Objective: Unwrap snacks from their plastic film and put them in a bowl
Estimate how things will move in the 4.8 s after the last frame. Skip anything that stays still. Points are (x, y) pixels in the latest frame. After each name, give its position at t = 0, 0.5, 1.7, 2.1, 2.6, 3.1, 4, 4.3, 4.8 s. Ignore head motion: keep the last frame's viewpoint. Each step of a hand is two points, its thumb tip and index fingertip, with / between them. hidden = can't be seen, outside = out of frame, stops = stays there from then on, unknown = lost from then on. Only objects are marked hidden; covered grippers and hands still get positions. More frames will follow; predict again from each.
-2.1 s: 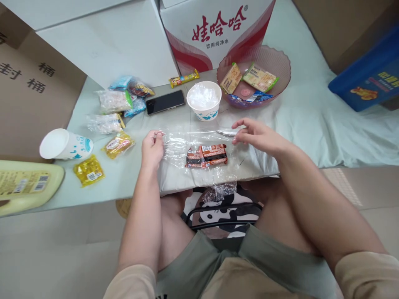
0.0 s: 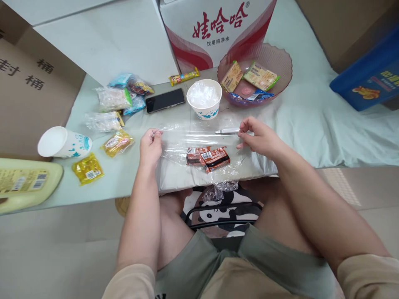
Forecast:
red-brown snack packets: (208, 157) (208, 157) (208, 157) (206, 149) (205, 149) (211, 151) (258, 76) (253, 80) (253, 80)
left hand: (159, 132)/(162, 134) (158, 133)/(162, 134) (154, 130)/(157, 131) (156, 130)/(155, 133) (165, 130)/(168, 139) (181, 146)/(177, 147) (175, 139)/(173, 139) (175, 137)/(172, 139) (163, 139)/(152, 139)
right hand: (238, 136)/(241, 131) (238, 137)/(240, 130) (227, 141)/(225, 137) (203, 172)/(201, 173) (198, 175)/(192, 169) (204, 158)/(198, 142) (262, 77)/(269, 73) (237, 123)/(232, 114) (213, 185)/(201, 162)

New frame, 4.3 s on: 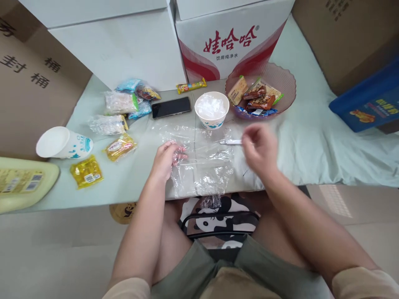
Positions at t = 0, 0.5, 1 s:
left hand: (181, 145)/(178, 147) (169, 147)/(157, 146) (197, 189)/(197, 175)
right hand: (244, 137)/(240, 128) (216, 196)/(204, 171) (220, 177)/(212, 164)

